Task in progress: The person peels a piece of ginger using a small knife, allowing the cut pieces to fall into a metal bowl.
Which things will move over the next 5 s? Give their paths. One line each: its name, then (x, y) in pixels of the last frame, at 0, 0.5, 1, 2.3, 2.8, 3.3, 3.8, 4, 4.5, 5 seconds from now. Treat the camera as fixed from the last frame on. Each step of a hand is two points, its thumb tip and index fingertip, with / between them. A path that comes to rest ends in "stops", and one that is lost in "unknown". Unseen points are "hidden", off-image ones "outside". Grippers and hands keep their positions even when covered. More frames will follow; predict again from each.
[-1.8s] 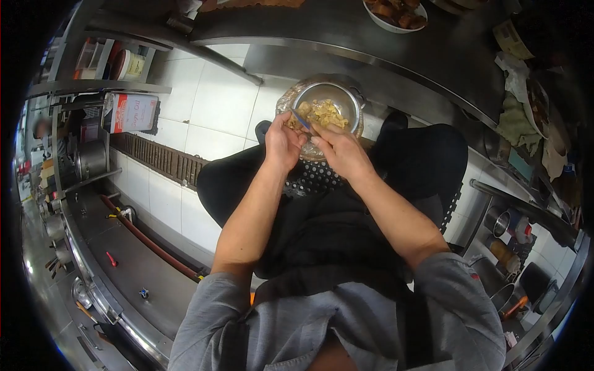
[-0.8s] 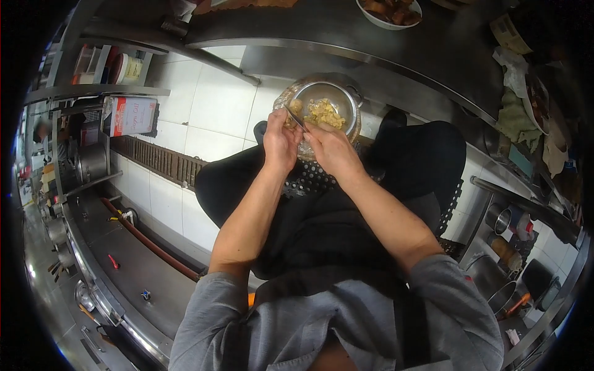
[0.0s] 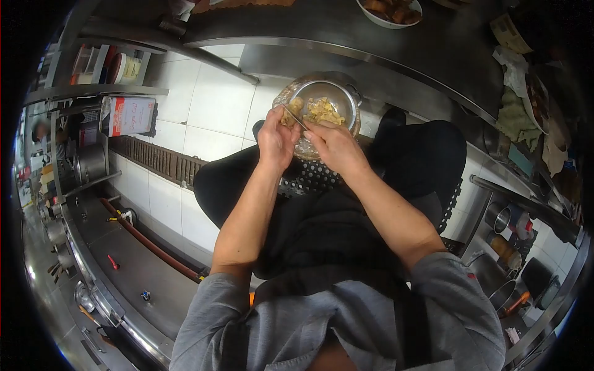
piece of ginger: (291, 112) (294, 116) (295, 117) (294, 122) (297, 126) (295, 124) (296, 126) (293, 126) (294, 127) (289, 128)
small paring knife: (302, 124) (303, 128) (305, 129) (308, 128) (310, 127) (322, 120) (319, 119) (315, 124) (314, 124) (313, 116)
left hand: (278, 107)/(289, 102) (281, 110)/(293, 107) (282, 109)/(290, 107) (285, 111)/(293, 112) (291, 111)/(294, 116) (283, 112)/(293, 114) (282, 112)/(293, 114) (281, 112)/(294, 114) (282, 113)/(295, 115) (276, 115)/(289, 116)
right hand: (310, 132)/(306, 121) (311, 136)/(307, 123) (311, 137)/(309, 124) (315, 130)/(313, 126) (313, 127)/(312, 113) (323, 126)/(319, 119) (323, 125)/(315, 127) (320, 128)/(313, 134) (318, 129)/(312, 137) (318, 123)/(313, 130)

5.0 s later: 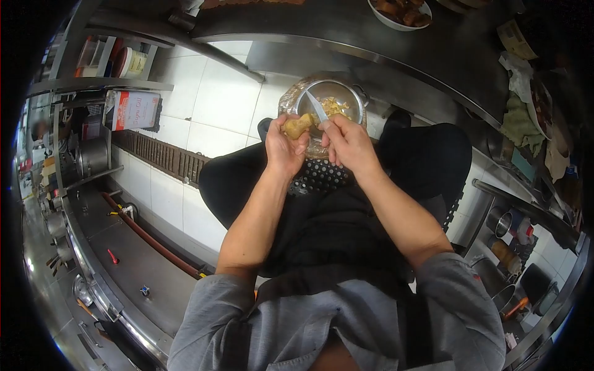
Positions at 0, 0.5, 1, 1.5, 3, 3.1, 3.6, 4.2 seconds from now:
small paring knife: (322, 114) (315, 126) (320, 123) (319, 122) (322, 122) (323, 120) (320, 124) (319, 118)
left hand: (284, 113)/(298, 114) (288, 109)/(300, 109) (283, 108)/(295, 108) (294, 111)/(305, 112) (286, 110)/(300, 113) (293, 112)/(305, 115) stops
right hand: (326, 121)/(321, 128) (320, 131)/(317, 139) stops

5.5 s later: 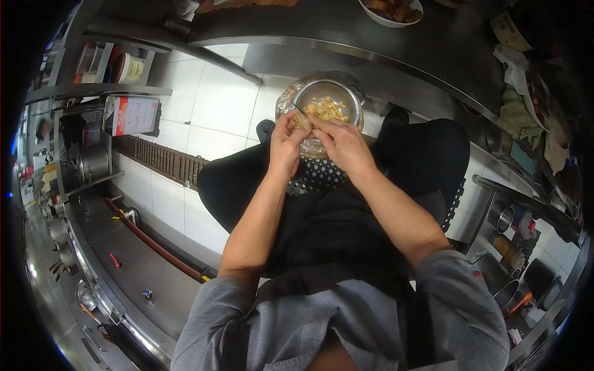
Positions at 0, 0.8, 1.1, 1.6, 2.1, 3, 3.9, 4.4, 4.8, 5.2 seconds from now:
piece of ginger: (300, 122) (303, 121) (303, 117) (306, 118) (326, 124) (326, 123) (297, 129) (293, 131) (300, 137) (305, 132)
small paring knife: (310, 122) (313, 118) (329, 114) (331, 112) (349, 110) (361, 111) (307, 141) (306, 139) (304, 128) (319, 113)
left hand: (308, 122)/(303, 108) (306, 122)/(305, 107) (302, 126)/(298, 104) (303, 125)/(296, 107) (314, 153)/(323, 129) (301, 127)/(289, 108) (283, 111)/(301, 116) (279, 114)/(296, 117) (289, 120)/(304, 123) (294, 113)/(311, 116)
right hand: (318, 130)/(312, 114) (322, 127)/(317, 111) (330, 122)/(328, 110) (329, 122)/(327, 117) (335, 122)/(335, 114) (344, 119)/(344, 109) (311, 147)/(312, 122) (311, 144)/(310, 121) (311, 133)/(310, 122) (325, 120)/(319, 115)

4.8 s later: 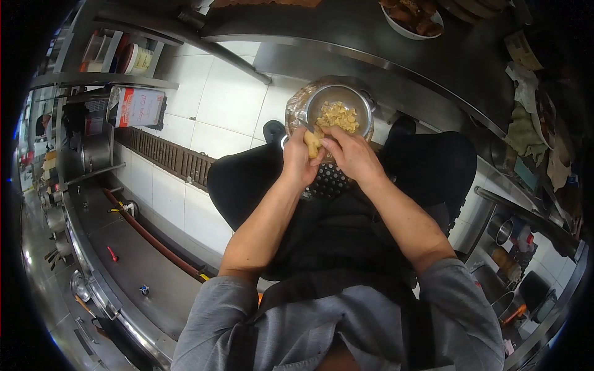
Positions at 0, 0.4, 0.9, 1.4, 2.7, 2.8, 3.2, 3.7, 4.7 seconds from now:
piece of ginger: (312, 142) (318, 138) (311, 127) (316, 135) (309, 134) (310, 134) (311, 129) (307, 132) (305, 134)
small paring knife: (317, 134) (333, 119) (324, 133) (325, 137) (321, 133) (322, 133) (331, 119) (318, 137) (321, 132)
left hand: (302, 124)/(317, 128) (308, 117)/(326, 122) (316, 128)/(315, 111) (320, 140)/(324, 127) (299, 118)/(309, 114) (299, 119)/(309, 115) (296, 114)/(313, 109) (295, 114)/(308, 113) (294, 116)/(314, 119)
right hand: (325, 139)/(324, 127) (339, 126)/(332, 121) (335, 138)/(334, 115) (333, 141)/(333, 127) (330, 139)/(327, 117) (330, 139)/(327, 117) (339, 129)/(333, 116) (328, 144)/(325, 122) (331, 138)/(328, 120)

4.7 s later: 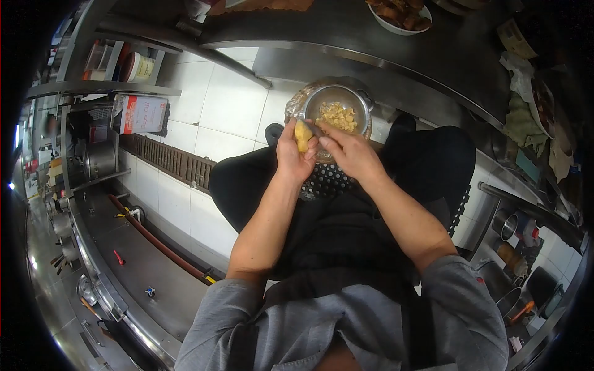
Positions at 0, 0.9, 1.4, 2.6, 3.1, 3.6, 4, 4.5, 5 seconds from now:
piece of ginger: (303, 134) (316, 140) (305, 136) (306, 134) (310, 124) (312, 123) (310, 122) (307, 121) (313, 126)
small paring knife: (316, 132) (322, 121) (321, 129) (330, 120) (332, 117) (321, 132) (321, 133) (321, 135) (320, 129)
left hand: (291, 117)/(310, 119) (306, 121)/(321, 125) (295, 120)/(311, 122) (290, 117)/(308, 114) (312, 127)/(311, 111) (315, 126)/(312, 109) (315, 129)/(308, 110) (312, 127)/(305, 110) (319, 131)/(311, 113)
right hand: (326, 137)/(323, 119) (334, 127)/(329, 117) (335, 132)/(330, 116) (340, 125)/(333, 113) (338, 124)/(338, 110) (328, 138)/(329, 117) (328, 139)/(328, 117) (329, 142)/(328, 120) (327, 133)/(328, 114)

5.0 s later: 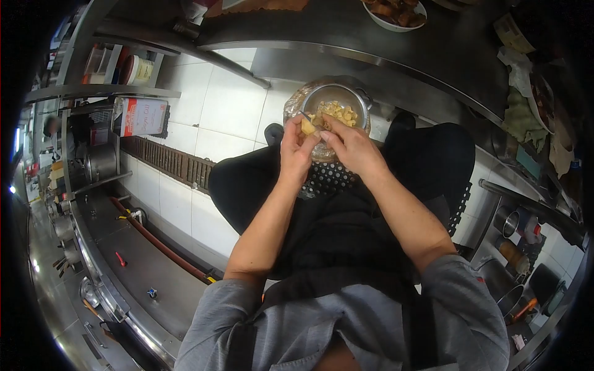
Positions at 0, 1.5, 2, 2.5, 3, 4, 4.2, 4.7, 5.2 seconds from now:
small paring knife: (317, 128) (322, 123) (319, 129) (322, 123) (332, 117) (318, 132) (315, 129) (324, 121) (312, 135)
left hand: (317, 130)/(308, 112) (312, 129)/(310, 116) (300, 123)/(306, 108) (311, 129)/(311, 111) (294, 119)/(305, 106) (297, 120)/(307, 112) (299, 121)/(307, 113) (302, 117)/(314, 112) (291, 119)/(305, 114)
right hand: (324, 131)/(325, 113) (327, 129)/(327, 122) (327, 135)/(326, 122) (325, 129)/(326, 125) (336, 122)/(337, 104) (323, 135)/(320, 115) (321, 133)/(319, 123) (328, 127)/(327, 123) (320, 141)/(318, 118)

